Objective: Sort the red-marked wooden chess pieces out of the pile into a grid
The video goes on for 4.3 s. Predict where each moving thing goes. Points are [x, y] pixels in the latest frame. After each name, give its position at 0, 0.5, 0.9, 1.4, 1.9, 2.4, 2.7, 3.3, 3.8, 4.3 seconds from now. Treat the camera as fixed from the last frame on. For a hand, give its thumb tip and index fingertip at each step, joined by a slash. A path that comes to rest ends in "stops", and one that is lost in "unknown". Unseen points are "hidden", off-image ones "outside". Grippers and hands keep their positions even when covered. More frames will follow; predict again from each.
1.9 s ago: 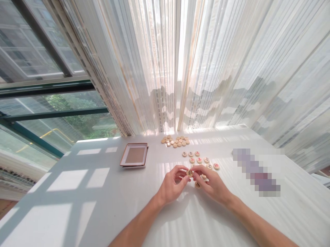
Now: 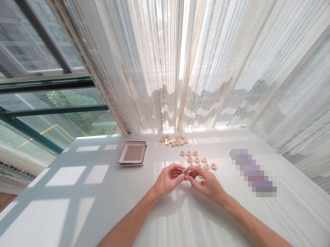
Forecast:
round wooden chess piece with dark marking: [186, 173] [186, 174] [186, 171] [188, 174] [187, 172] [186, 173] [184, 173] [183, 169] [177, 166] [181, 165]
left hand: [186, 176]/[186, 171] [184, 171]/[185, 172] [186, 175]/[185, 169] [188, 179]/[188, 172] [186, 177]/[187, 170] [186, 175]/[187, 170] [187, 176]/[186, 172] [183, 171]/[183, 167] [179, 170]/[177, 165] [183, 168]/[183, 164]
right hand: [190, 177]/[187, 172] [189, 178]/[185, 174] [190, 176]/[186, 171] [190, 175]/[189, 174] [191, 177]/[187, 172] [190, 177]/[186, 173] [189, 178]/[186, 174] [211, 154]/[209, 153] [216, 148]/[215, 150] [215, 149]/[214, 151]

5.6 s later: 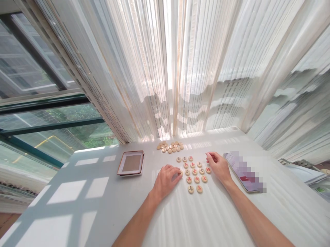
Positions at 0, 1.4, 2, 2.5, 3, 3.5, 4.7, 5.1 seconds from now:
left hand: [181, 176]/[181, 175] [183, 184]/[186, 179] [179, 177]/[181, 177] [181, 180]/[182, 175] [179, 178]/[181, 171] [181, 179]/[181, 172] [184, 186]/[184, 177] [185, 186]/[184, 178]
right hand: [208, 154]/[206, 155] [192, 179]/[185, 172] [185, 183]/[181, 180] [184, 184]/[179, 176] [186, 182]/[180, 175] [186, 181]/[180, 173] [185, 183]/[184, 181] [186, 180]/[184, 180]

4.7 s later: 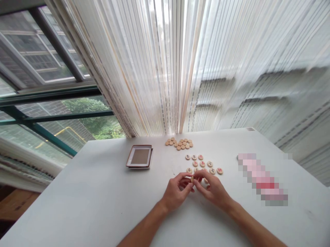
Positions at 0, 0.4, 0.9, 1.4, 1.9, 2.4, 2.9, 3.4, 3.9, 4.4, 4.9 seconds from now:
left hand: [194, 185]/[194, 176] [195, 184]/[193, 176] [190, 179]/[191, 174] [191, 180]/[188, 177] [189, 178]/[190, 175] [193, 182]/[192, 175] [196, 186]/[195, 179] [193, 183]/[191, 175] [191, 181]/[190, 177] [189, 178]/[190, 176] [193, 183]/[192, 176]

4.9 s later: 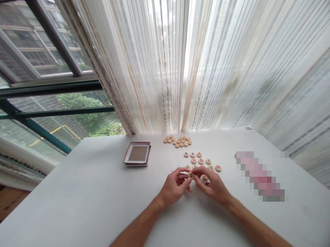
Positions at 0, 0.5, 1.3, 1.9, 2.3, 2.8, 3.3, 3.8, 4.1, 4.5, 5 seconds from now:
round wooden chess piece with dark marking: [191, 176] [192, 177] [191, 176] [191, 176] [192, 178] [192, 176] [191, 177] [186, 168] [183, 155] [184, 159] [184, 161]
left hand: [192, 179]/[191, 173] [194, 181]/[193, 174] [191, 175]/[190, 175] [193, 181]/[193, 174] [195, 184]/[194, 175] [193, 180]/[192, 173] [190, 174]/[190, 175] [186, 169]/[185, 166] [185, 157]/[183, 155] [185, 159]/[184, 159] [184, 161]/[186, 160]
right hand: [195, 177]/[193, 175] [196, 175]/[195, 176] [193, 182]/[190, 177] [195, 179]/[193, 176] [196, 176]/[195, 179] [196, 181]/[192, 175] [195, 182]/[191, 177] [210, 163]/[208, 156] [224, 151]/[224, 148] stops

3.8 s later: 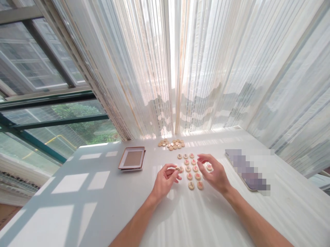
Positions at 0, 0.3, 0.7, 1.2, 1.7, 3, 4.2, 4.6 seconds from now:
round wooden chess piece with dark marking: [177, 169] [175, 157] [177, 160] [176, 162] [179, 162] stops
round wooden chess piece with dark marking: hidden hidden hidden hidden hidden hidden [171, 163] [180, 175]
left hand: [178, 169]/[177, 167] [176, 158]/[175, 157] [178, 160]/[177, 160] [177, 162]/[179, 161] [177, 164]/[182, 161] [176, 160]/[177, 161] [172, 165]/[171, 162] [182, 177]/[183, 172]
right hand: [198, 162]/[197, 156] [212, 150]/[213, 147] [214, 149]/[214, 148] [214, 149]/[214, 148] [213, 149]/[213, 149] [212, 149]/[212, 149] [203, 156]/[201, 153] [186, 180]/[181, 176]

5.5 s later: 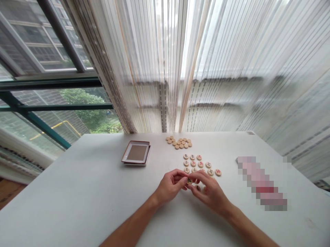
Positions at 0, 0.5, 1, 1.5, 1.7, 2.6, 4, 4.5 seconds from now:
left hand: [188, 179]/[189, 176] [190, 182]/[188, 178] [189, 181]/[189, 171] [191, 181]/[189, 174] [191, 181]/[190, 174] [194, 185]/[194, 179] [189, 179]/[187, 179] [189, 181]/[189, 176]
right hand: [193, 185]/[188, 179] [190, 188]/[186, 181] [193, 183]/[189, 176] [195, 180]/[191, 175] [195, 180]/[192, 176] [195, 178]/[194, 181] [192, 186]/[189, 182] [193, 184]/[191, 178]

